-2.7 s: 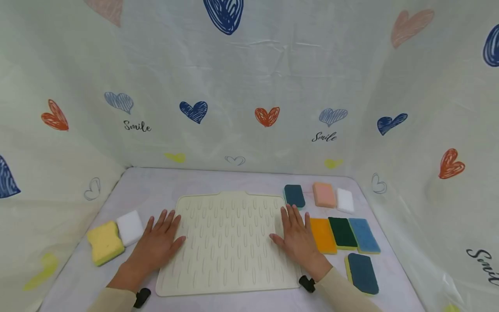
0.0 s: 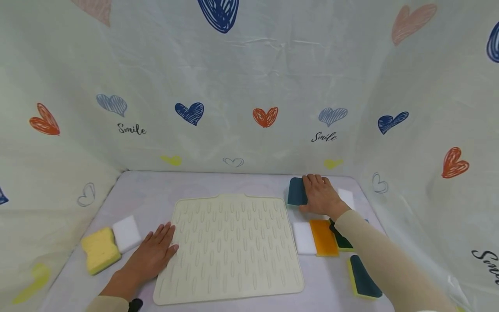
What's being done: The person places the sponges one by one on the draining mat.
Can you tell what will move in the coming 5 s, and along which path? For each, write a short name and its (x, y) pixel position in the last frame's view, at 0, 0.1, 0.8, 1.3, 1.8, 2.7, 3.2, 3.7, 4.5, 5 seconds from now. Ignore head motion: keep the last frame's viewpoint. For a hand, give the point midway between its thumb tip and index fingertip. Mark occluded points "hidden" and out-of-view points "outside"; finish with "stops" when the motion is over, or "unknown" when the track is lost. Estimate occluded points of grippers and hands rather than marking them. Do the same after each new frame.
dark teal and mint sponge: (298, 192) (298, 191) (279, 190) (253, 194) (215, 205) (188, 210) stops
right hand: (301, 193) (301, 192) (282, 191) (255, 196) (217, 206) (188, 211) (187, 212) (187, 212) (198, 203) (257, 197)

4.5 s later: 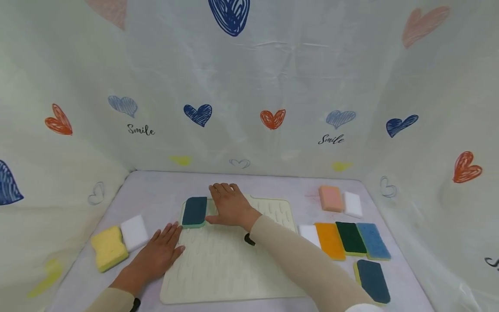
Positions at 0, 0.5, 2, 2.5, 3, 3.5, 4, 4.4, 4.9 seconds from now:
pink sponge: (331, 198) (331, 198) (331, 198) (330, 198) (331, 197) (332, 195) (322, 192) (310, 193) (292, 196)
right hand: (205, 204) (263, 199) (338, 195) (333, 197) (333, 199) (334, 196) (322, 195) (311, 195) (292, 198)

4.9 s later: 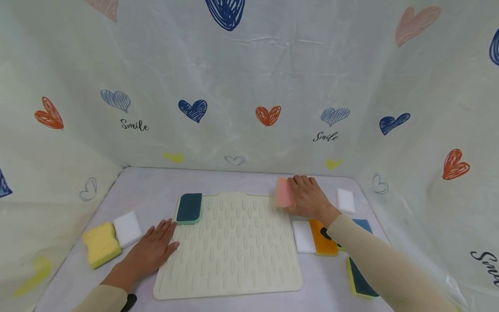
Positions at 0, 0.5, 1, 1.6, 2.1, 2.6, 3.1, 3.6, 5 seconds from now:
pink sponge: (286, 192) (265, 197) (243, 202) (223, 204) (216, 207) stops
right hand: (287, 195) (266, 198) (244, 203) (224, 205) (216, 208) (213, 209) (212, 209) (214, 208) (345, 189)

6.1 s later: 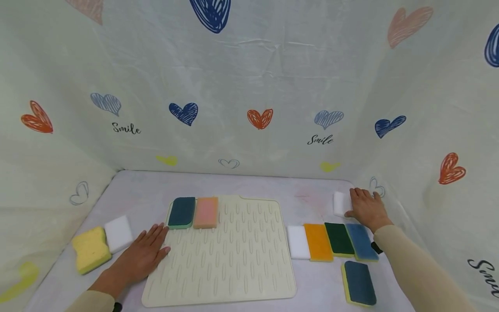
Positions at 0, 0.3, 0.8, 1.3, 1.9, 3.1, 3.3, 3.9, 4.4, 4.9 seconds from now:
white foam sponge: (342, 204) (342, 203) (343, 204) (338, 197) (323, 194) (282, 200) (275, 200) (253, 200) (235, 207) (229, 208)
right hand: (349, 205) (348, 206) (348, 209) (344, 201) (326, 197) (283, 203) (276, 203) (254, 202) (234, 208) (228, 208)

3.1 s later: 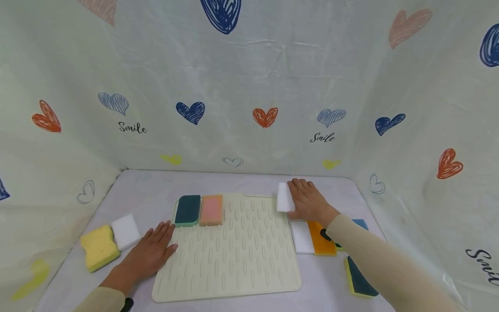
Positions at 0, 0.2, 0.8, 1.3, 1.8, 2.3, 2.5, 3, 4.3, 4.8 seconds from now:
white foam sponge: (286, 197) (279, 197) (258, 197) (240, 204) (234, 205) stops
right hand: (287, 200) (280, 200) (259, 199) (239, 205) (233, 206) (232, 209) (232, 209) (232, 209) (280, 210) (301, 231)

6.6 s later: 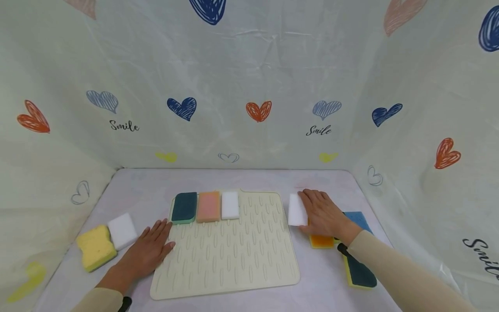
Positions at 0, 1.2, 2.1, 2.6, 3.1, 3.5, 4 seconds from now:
white foam sponge: (298, 210) (270, 203) (252, 204) stops
right hand: (298, 211) (271, 203) (251, 203) stops

